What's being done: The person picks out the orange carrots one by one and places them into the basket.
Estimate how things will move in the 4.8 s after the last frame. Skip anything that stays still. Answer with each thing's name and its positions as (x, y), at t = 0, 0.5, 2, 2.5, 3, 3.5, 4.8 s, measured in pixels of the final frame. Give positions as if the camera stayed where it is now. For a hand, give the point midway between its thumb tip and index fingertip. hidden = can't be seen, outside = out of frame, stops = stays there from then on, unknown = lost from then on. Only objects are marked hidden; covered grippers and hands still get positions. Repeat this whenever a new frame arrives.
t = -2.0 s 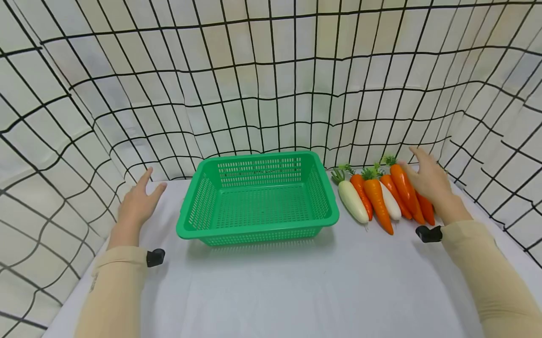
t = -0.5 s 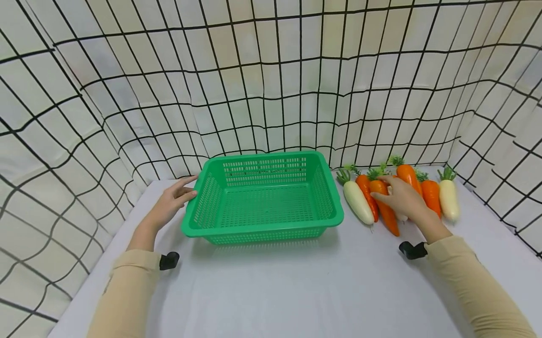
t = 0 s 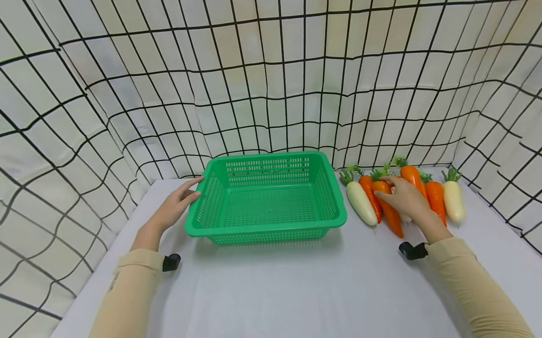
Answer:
orange carrot with short leaves: (387, 207) (388, 204) (355, 155) (322, 150) (295, 158) (279, 178) (280, 204)
right hand: (366, 185) (367, 181) (341, 130) (312, 124) (281, 135) (263, 158) (266, 189)

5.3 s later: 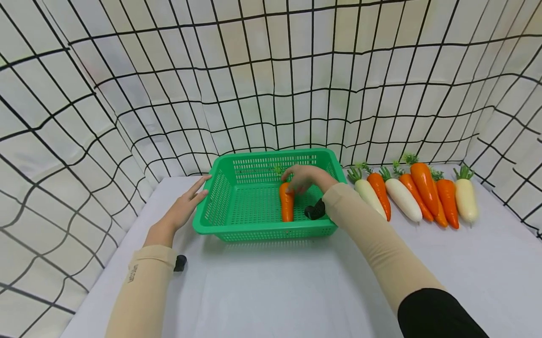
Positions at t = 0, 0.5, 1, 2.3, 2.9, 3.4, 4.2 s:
right hand: (274, 185) (278, 167) (305, 153) (364, 180) (361, 177) (360, 176) (363, 171)

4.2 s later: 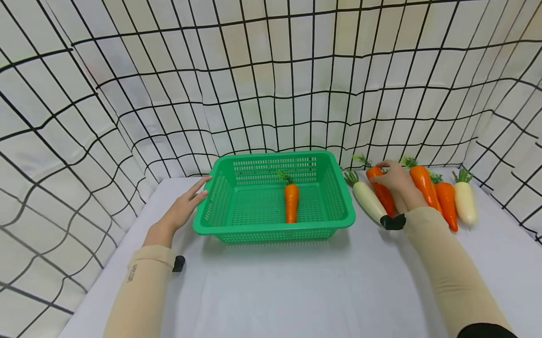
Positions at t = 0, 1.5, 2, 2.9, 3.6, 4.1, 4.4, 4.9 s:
slender red-orange carrot: (382, 190) (346, 147) (314, 152) (280, 174) (279, 189) (280, 199) stops
right hand: (363, 173) (335, 122) (302, 130) (265, 153) (261, 170) (266, 181) (267, 185) (271, 182)

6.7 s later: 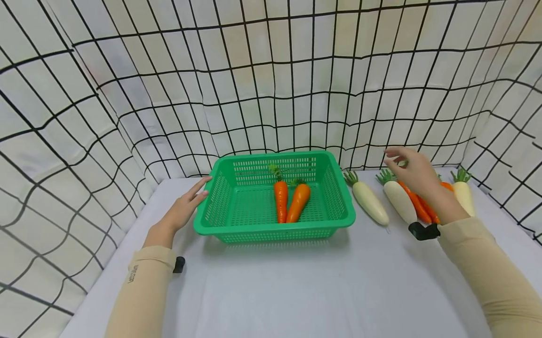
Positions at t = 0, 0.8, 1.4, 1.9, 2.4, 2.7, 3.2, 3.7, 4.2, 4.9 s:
thick glossy orange carrot: (423, 189) (423, 189) (423, 189) (423, 176) (408, 160) (387, 153) (347, 148) (316, 151) (299, 159) (291, 174)
right hand: (372, 156) (405, 173) (406, 172) (404, 154) (386, 139) (366, 132) (329, 127) (299, 132) (284, 140) (275, 154)

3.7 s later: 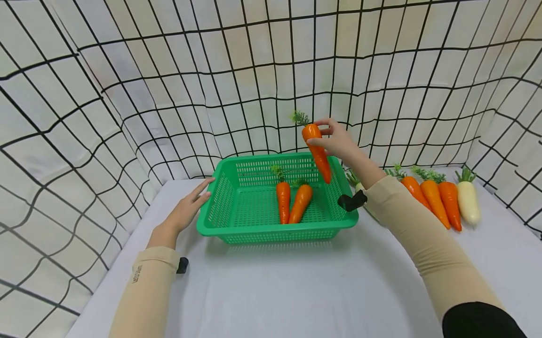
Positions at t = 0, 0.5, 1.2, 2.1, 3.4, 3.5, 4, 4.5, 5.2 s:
thick glossy orange carrot: (318, 151) (301, 159) (293, 174) (294, 198) (296, 204) stops
right hand: (301, 132) (287, 141) (277, 155) (278, 180) (292, 173) (295, 168) (333, 159) (374, 168) (400, 182)

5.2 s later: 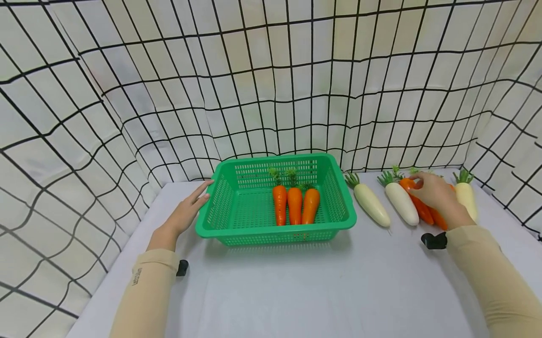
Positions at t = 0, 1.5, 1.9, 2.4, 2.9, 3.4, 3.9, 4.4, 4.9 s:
red-orange carrot with pale leaves: (418, 200) (414, 191) (412, 175) (386, 156) (349, 149) (315, 152) (292, 157) (275, 165) (263, 179)
right hand: (398, 184) (399, 172) (397, 154) (372, 133) (336, 127) (302, 132) (284, 137) (262, 145) (247, 162)

